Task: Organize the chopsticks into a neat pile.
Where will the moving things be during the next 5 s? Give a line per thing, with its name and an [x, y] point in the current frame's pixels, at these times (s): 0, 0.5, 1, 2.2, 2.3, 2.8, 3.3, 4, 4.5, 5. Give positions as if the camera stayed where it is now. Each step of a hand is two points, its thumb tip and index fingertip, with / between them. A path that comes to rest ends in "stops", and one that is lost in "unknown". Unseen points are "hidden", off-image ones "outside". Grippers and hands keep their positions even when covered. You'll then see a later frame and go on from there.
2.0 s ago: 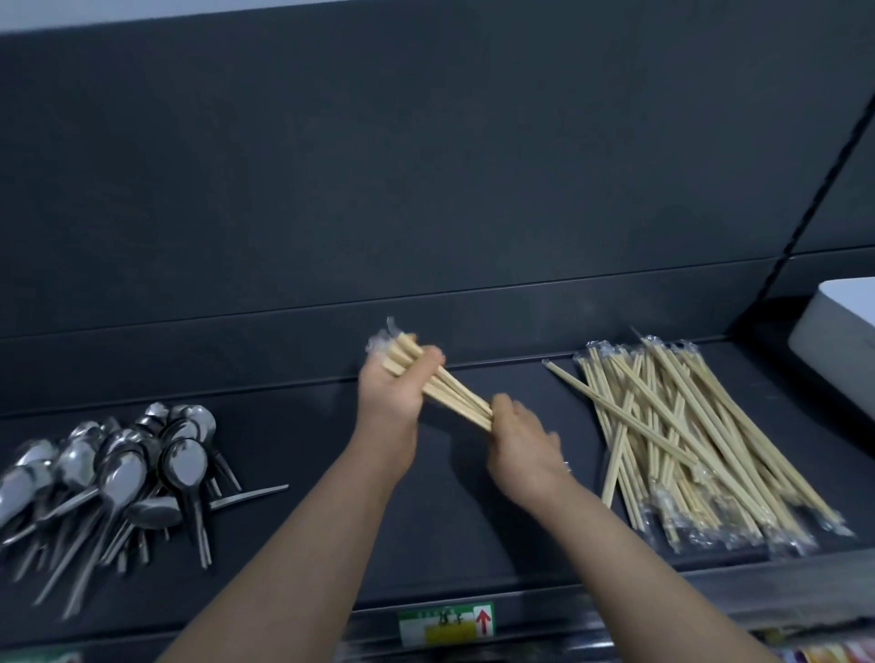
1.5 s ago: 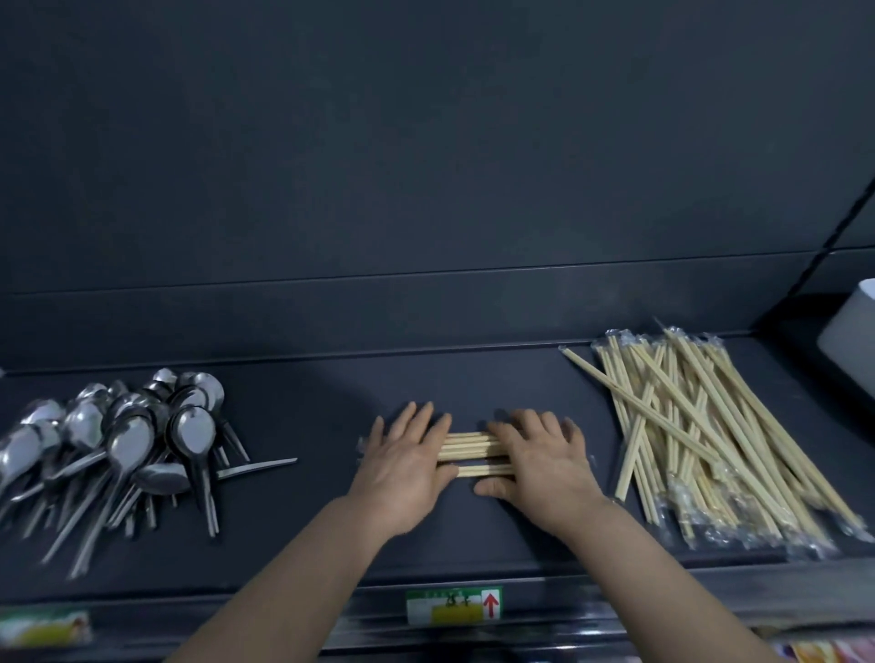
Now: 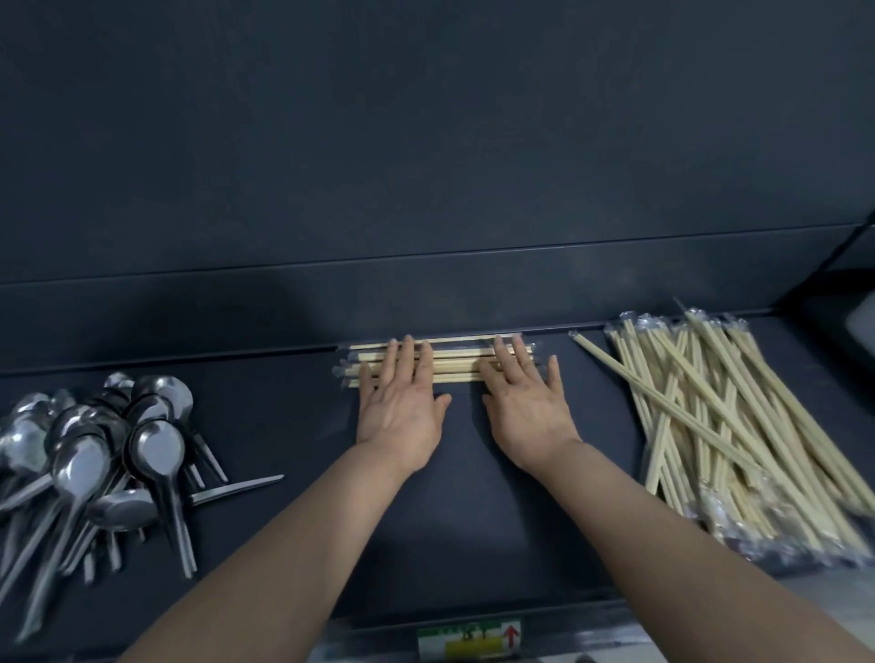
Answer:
bunch of wrapped wooden chopsticks: hidden hidden [690, 410] [674, 298] [653, 293] [549, 332] [436, 420] [440, 403] [441, 391] [406, 393]
left hand: [445, 385]/[422, 335] [616, 383]/[611, 366] [696, 390]/[671, 360] [775, 284]/[755, 281] [768, 272]/[754, 257] [604, 310]/[600, 291] [372, 419]/[355, 393] [385, 401]/[337, 364] [390, 392]/[349, 357] [541, 376]/[548, 364]
right hand: [490, 386]/[482, 347] [742, 412]/[716, 370] [777, 420]/[766, 375] [704, 348]/[696, 302] [677, 334]/[678, 271] [573, 395]/[578, 397] [477, 430]/[470, 395] [483, 412]/[520, 350] [490, 393]/[504, 339] [640, 399]/[618, 367]

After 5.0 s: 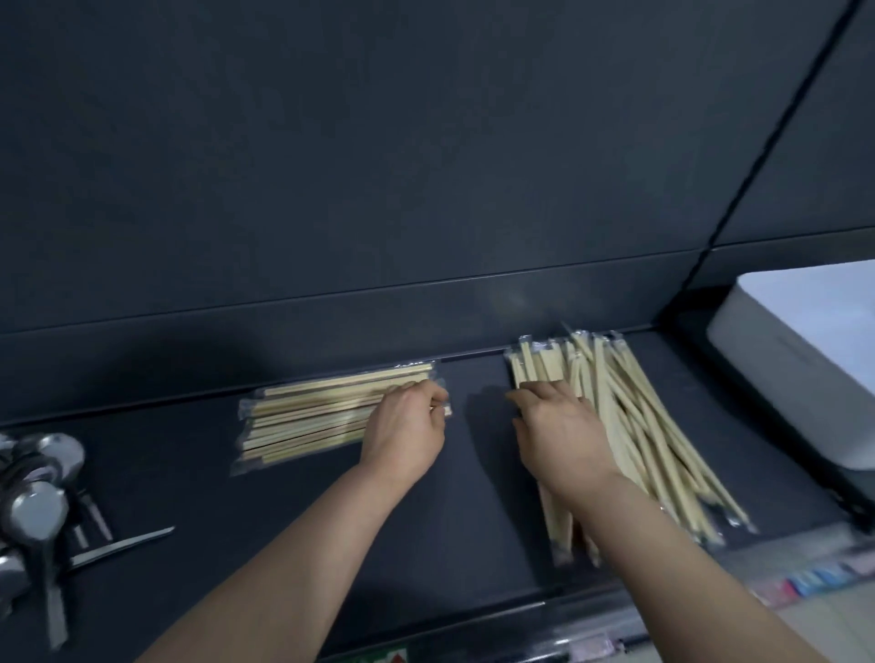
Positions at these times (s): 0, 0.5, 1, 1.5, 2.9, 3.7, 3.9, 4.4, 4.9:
bunch of wrapped wooden chopsticks: hidden hidden [634, 400] [585, 361] [456, 406] [343, 487] [357, 497] [340, 456] [342, 453]
left hand: [434, 402]/[443, 390] [620, 408]/[574, 400] [600, 399]/[587, 402] [567, 376]/[563, 376] [503, 329]/[490, 319] [279, 464]/[276, 455] [296, 469]/[274, 439] [333, 470]/[263, 407] [339, 456]/[273, 401]
right hand: [522, 416]/[505, 388] [690, 425]/[668, 406] [677, 397]/[662, 385] [618, 359]/[623, 364] [404, 421]/[412, 400] [374, 505]/[379, 441] [385, 508]/[411, 408] [370, 451]/[426, 382] [369, 466]/[429, 379]

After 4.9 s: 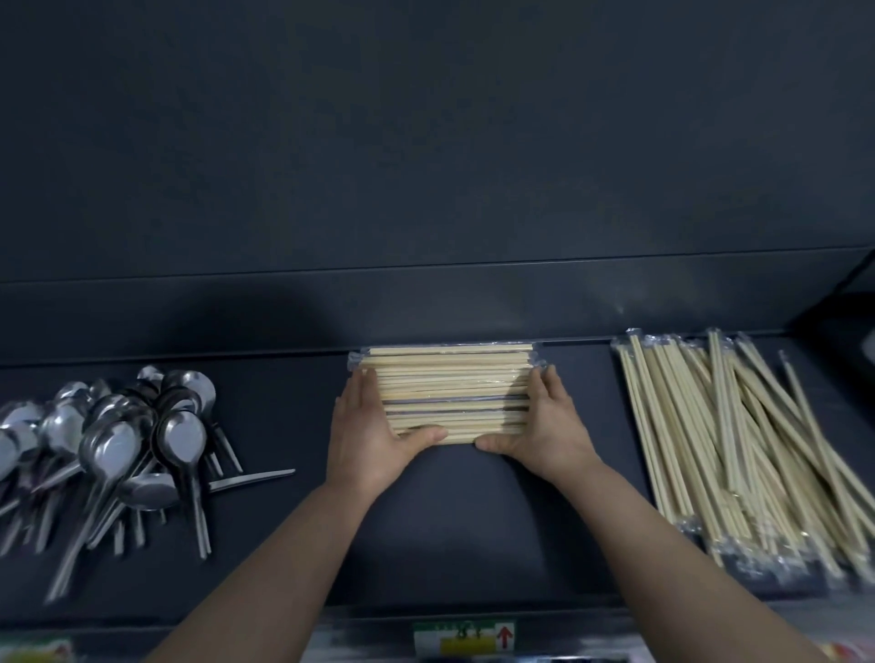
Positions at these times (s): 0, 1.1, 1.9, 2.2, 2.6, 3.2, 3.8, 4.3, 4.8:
bunch of wrapped wooden chopsticks: [451, 424] [484, 429] [484, 429] [484, 429] [484, 429] [484, 429] hidden hidden hidden
bunch of wrapped wooden chopsticks: hidden [695, 427] [720, 380] [724, 344] [592, 354] [522, 358] [451, 439] stops
left hand: [446, 426]/[380, 365] [750, 411]/[722, 389] [805, 389]/[789, 400] [801, 378]/[786, 365] [703, 291]/[709, 290] [589, 312]/[589, 311] [405, 439]/[397, 410] [414, 442]/[364, 396] [430, 471]/[416, 440]
right hand: [472, 440]/[534, 361] [814, 445]/[820, 428] [810, 364]/[784, 373] [781, 334]/[763, 342] [619, 396]/[620, 382] [529, 416]/[532, 404] [469, 482]/[475, 404] [471, 480]/[530, 383] [482, 457]/[473, 406]

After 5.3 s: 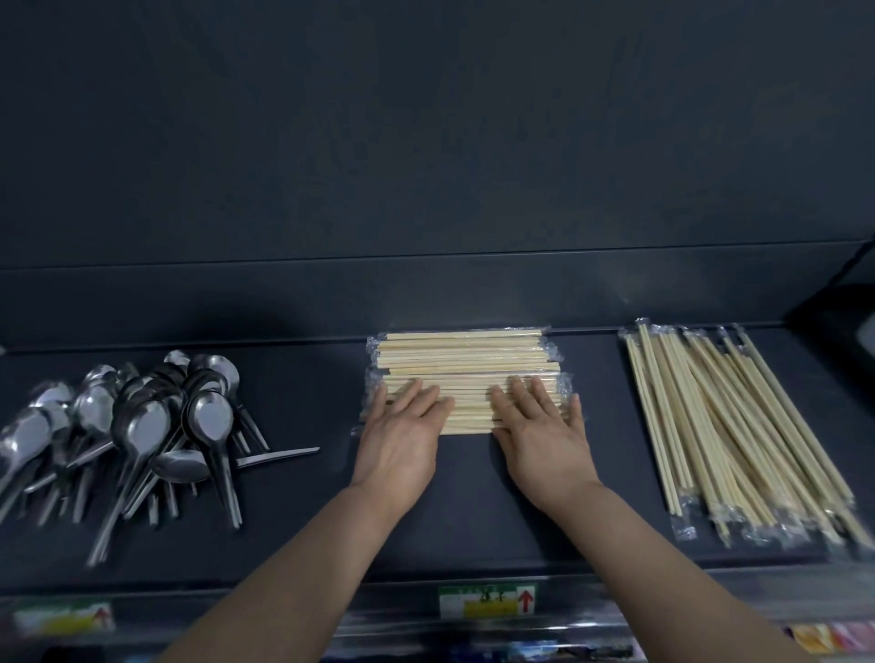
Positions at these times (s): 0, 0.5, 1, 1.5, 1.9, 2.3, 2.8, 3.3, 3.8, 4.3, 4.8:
bunch of wrapped wooden chopsticks: [468, 414] [470, 405] [475, 400] [395, 407] stops
bunch of wrapped wooden chopsticks: hidden hidden hidden hidden [684, 420] [645, 382] [655, 371] [629, 331] [598, 330] [570, 369] [473, 452]
left hand: [423, 422]/[450, 389] [441, 408]/[430, 358] [448, 417]/[451, 390] [664, 409]/[639, 393] [708, 407]/[694, 411] [673, 371]/[663, 374] [682, 411]/[658, 399] [683, 300]/[666, 279] [649, 272]/[659, 279] [635, 321]/[627, 328] [410, 439]/[407, 415]
right hand: [501, 418]/[495, 376] [519, 418]/[510, 366] [527, 424]/[516, 375] [748, 432]/[714, 401] [772, 429]/[741, 419] [759, 409]/[723, 385] [670, 352]/[661, 346] [620, 321]/[603, 311] [559, 380]/[558, 338] [551, 416]/[545, 390] [513, 470]/[501, 416]

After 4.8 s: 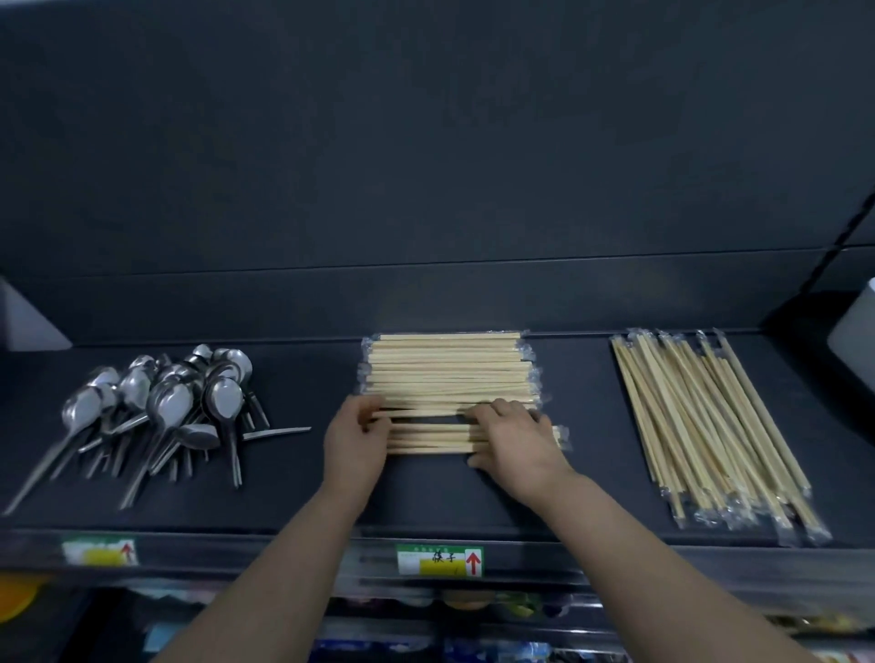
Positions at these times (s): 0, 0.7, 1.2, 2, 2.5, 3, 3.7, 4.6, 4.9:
bunch of wrapped wooden chopsticks: hidden hidden hidden [680, 414] [723, 301] [664, 326] [426, 460] [438, 442] [466, 443]
left hand: [384, 421]/[384, 401] [427, 422]/[375, 377] [507, 411]/[520, 398] [661, 389]/[655, 393] [721, 314]/[703, 311] [679, 312]/[679, 307] [375, 431]/[370, 421] [389, 447]/[418, 404] [449, 430]/[464, 408]
right hand: [473, 451]/[466, 404] [491, 421]/[516, 376] [567, 427]/[559, 402] [755, 429]/[717, 407] [672, 367]/[667, 343] [624, 383]/[625, 366] [479, 463]/[477, 416] [510, 457]/[472, 398] [527, 453]/[504, 403]

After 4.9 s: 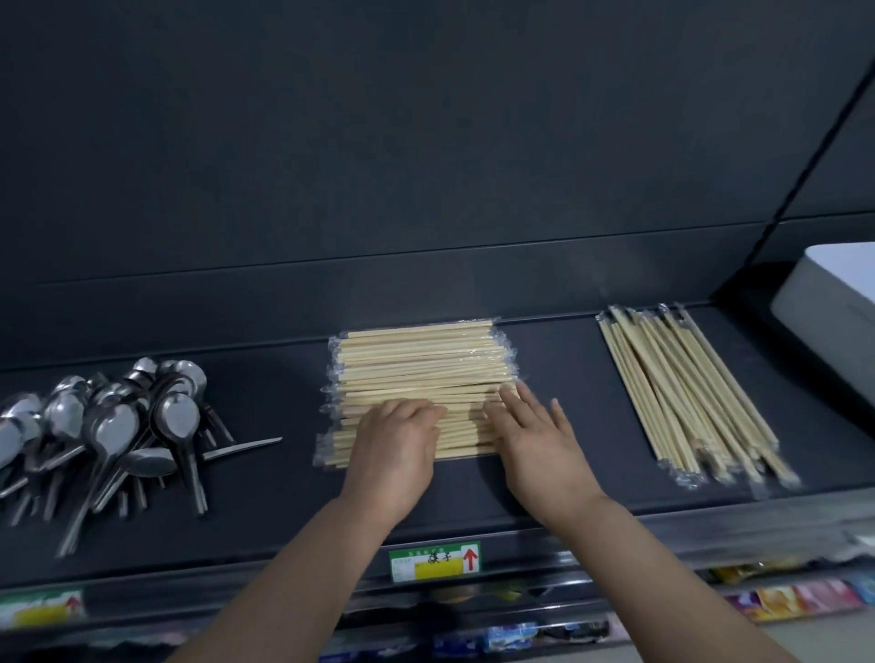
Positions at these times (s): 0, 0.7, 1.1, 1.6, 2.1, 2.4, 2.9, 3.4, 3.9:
bunch of wrapped wooden chopsticks: hidden [659, 392] [673, 389] [682, 346] [673, 264] [649, 309] [496, 384] [437, 477] [447, 451]
left hand: [435, 425]/[448, 401] [649, 370]/[622, 361] [671, 377]/[642, 368] [675, 328]/[666, 327] [708, 284]/[696, 259] [688, 308]/[693, 292] [487, 337]/[459, 330] [400, 479]/[374, 423] [438, 469]/[417, 413]
right hand: [515, 440]/[487, 392] [725, 387]/[710, 365] [739, 393]/[729, 383] [716, 354]/[713, 351] [655, 326]/[638, 305] [633, 360]/[625, 332] [546, 428]/[551, 415] [478, 480]/[474, 417] [478, 463]/[480, 412]

